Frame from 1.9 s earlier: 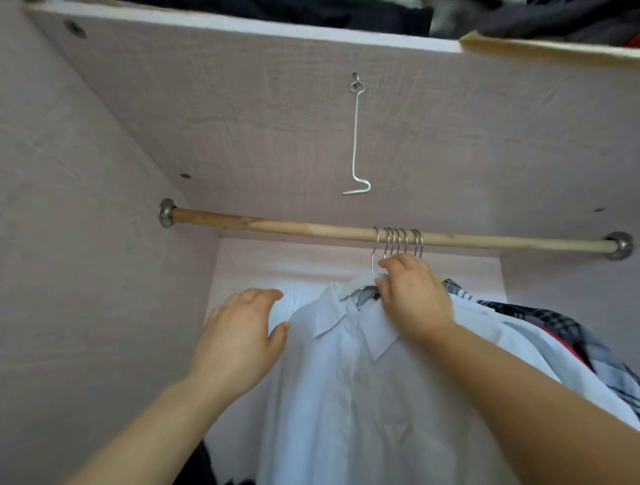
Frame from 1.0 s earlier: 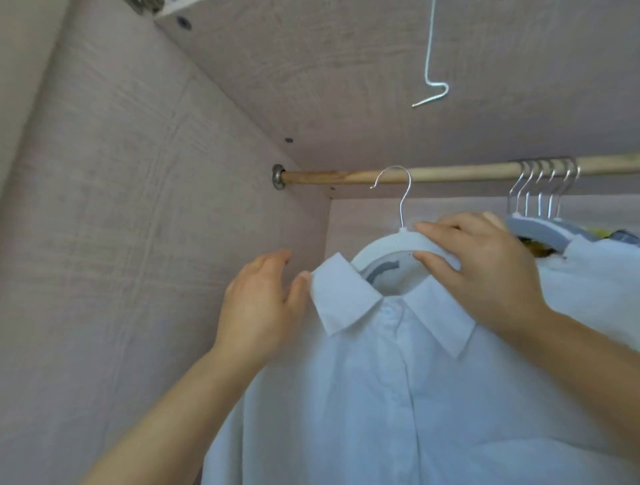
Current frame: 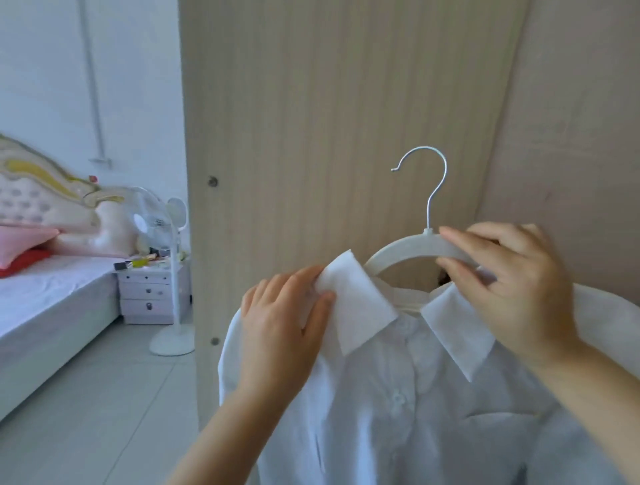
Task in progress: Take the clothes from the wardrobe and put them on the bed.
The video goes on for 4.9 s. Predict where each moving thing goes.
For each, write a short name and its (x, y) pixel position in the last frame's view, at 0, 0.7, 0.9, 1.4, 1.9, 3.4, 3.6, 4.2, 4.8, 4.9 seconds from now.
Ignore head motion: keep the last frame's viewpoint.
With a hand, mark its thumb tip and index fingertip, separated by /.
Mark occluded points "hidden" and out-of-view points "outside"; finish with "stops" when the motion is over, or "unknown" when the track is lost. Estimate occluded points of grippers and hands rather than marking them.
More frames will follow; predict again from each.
plain white collared shirt on hanger: (405, 405) outside outside outside outside outside outside outside hidden hidden
left hand: (327, 289)/(321, 272) outside outside outside outside outside outside outside outside outside
right hand: (449, 249)/(449, 223) outside outside outside outside outside outside outside outside outside

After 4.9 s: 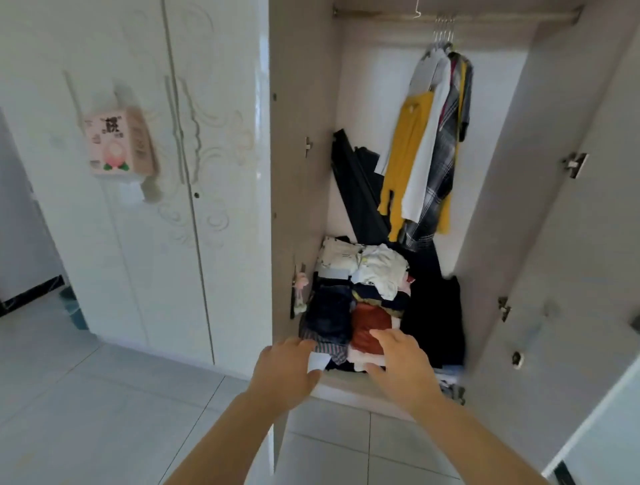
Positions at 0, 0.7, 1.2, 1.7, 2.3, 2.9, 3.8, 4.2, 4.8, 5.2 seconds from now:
yellow and white knit top on hanger: (408, 150) (408, 150) (408, 150) (418, 132) (423, 121) (413, 115) (350, 187) (333, 222) (299, 293) (285, 417)
left hand: (321, 361)/(315, 338) (382, 169)/(379, 151) (395, 98)/(391, 83) (391, 79)/(389, 66) (398, 67)/(397, 51) (399, 55)/(397, 35) (349, 125)/(342, 120) (338, 164)/(328, 162) (322, 232)/(304, 231) (340, 379)/(318, 387)
right hand: (363, 357)/(368, 323) (411, 179)/(420, 157) (413, 102)/(418, 83) (413, 62)/(415, 46) (430, 54)/(436, 37) (431, 40)/(432, 31) (371, 112)/(368, 104) (349, 145)/(345, 137) (315, 192)/(310, 182) (296, 293)/(278, 280)

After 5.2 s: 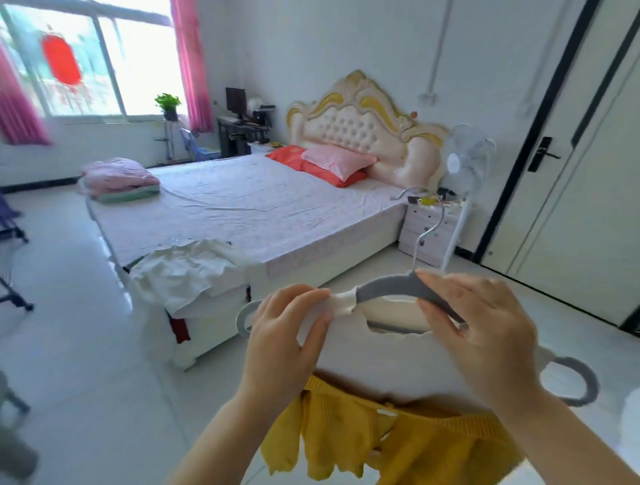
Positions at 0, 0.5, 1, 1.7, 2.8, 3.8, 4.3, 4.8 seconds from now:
yellow and white knit top on hanger: (385, 410) (276, 327) (221, 255) (198, 214) (185, 227) (194, 214) (205, 207) hidden
left hand: (327, 311)/(329, 291) (220, 287)/(221, 268) (181, 241)/(180, 226) (171, 210)/(169, 203) (153, 216)/(152, 214) (189, 201)/(187, 196) (246, 208)/(255, 204) (304, 270)/(325, 268)
right hand: (424, 296)/(428, 268) (282, 252)/(279, 235) (223, 211)/(220, 200) (196, 187)/(194, 183) (175, 207)/(172, 205) (209, 203)/(210, 201) (262, 219)/(274, 214) (304, 295)/(328, 297)

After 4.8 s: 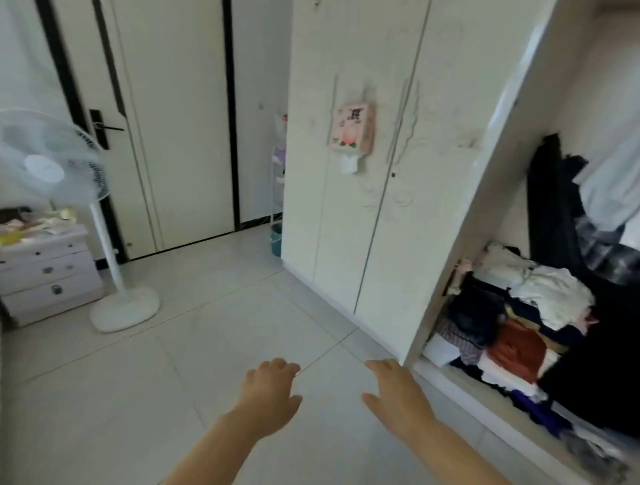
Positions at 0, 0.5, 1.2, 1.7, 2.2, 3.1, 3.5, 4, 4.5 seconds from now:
white shirt with black lettering on hanger: (612, 175) (612, 175) (612, 175) (612, 175) outside outside (638, 131) (544, 179) (454, 248)
left hand: (303, 385)/(301, 353) (531, 322)/(528, 301) (627, 190)/(629, 173) outside outside outside outside (563, 121)/(565, 115) (535, 173)/(529, 169)
right hand: (360, 383)/(364, 351) (570, 340)/(575, 316) outside outside outside outside outside (605, 107)/(608, 98) (551, 152)/(550, 145)

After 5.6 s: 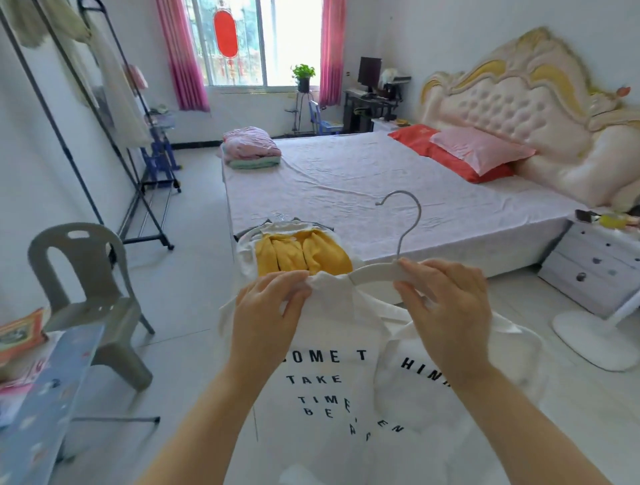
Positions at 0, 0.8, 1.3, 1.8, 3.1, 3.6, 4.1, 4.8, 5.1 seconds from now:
white shirt with black lettering on hanger: (370, 395) (319, 282) (306, 253) (298, 262) stops
left hand: (304, 287)/(307, 275) (276, 207)/(277, 202) (270, 186)/(270, 183) (267, 192)/(266, 188) (328, 207)/(334, 207) (391, 293)/(418, 296) outside unknown
right hand: (402, 278)/(409, 259) (317, 200)/(318, 190) (300, 181)/(301, 174) (292, 190)/(292, 187) (346, 231)/(360, 229) (377, 345)/(409, 358) unknown

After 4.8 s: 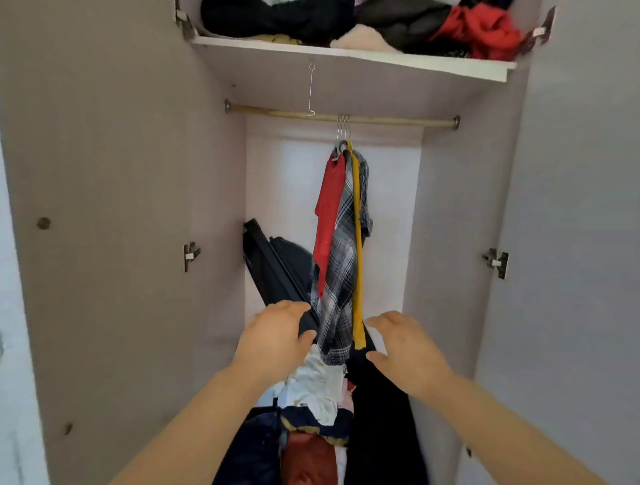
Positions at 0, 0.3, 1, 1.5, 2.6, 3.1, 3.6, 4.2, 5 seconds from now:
red T-shirt on hanger: (328, 215) (328, 215) (328, 215) (340, 200) (295, 244) (262, 326) outside hidden hidden
left hand: (314, 324)/(311, 293) (314, 248)/(311, 229) (301, 182)/(302, 169) (309, 179)/(309, 166) (269, 214)/(260, 204) (238, 303)/(220, 297) (178, 484)/outside unknown
right hand: (365, 347)/(361, 312) (346, 259)/(342, 236) (320, 162)/(318, 145) (347, 156)/(350, 144) (290, 196)/(288, 187) (249, 267)/(242, 260) (171, 390)/(151, 383) unknown

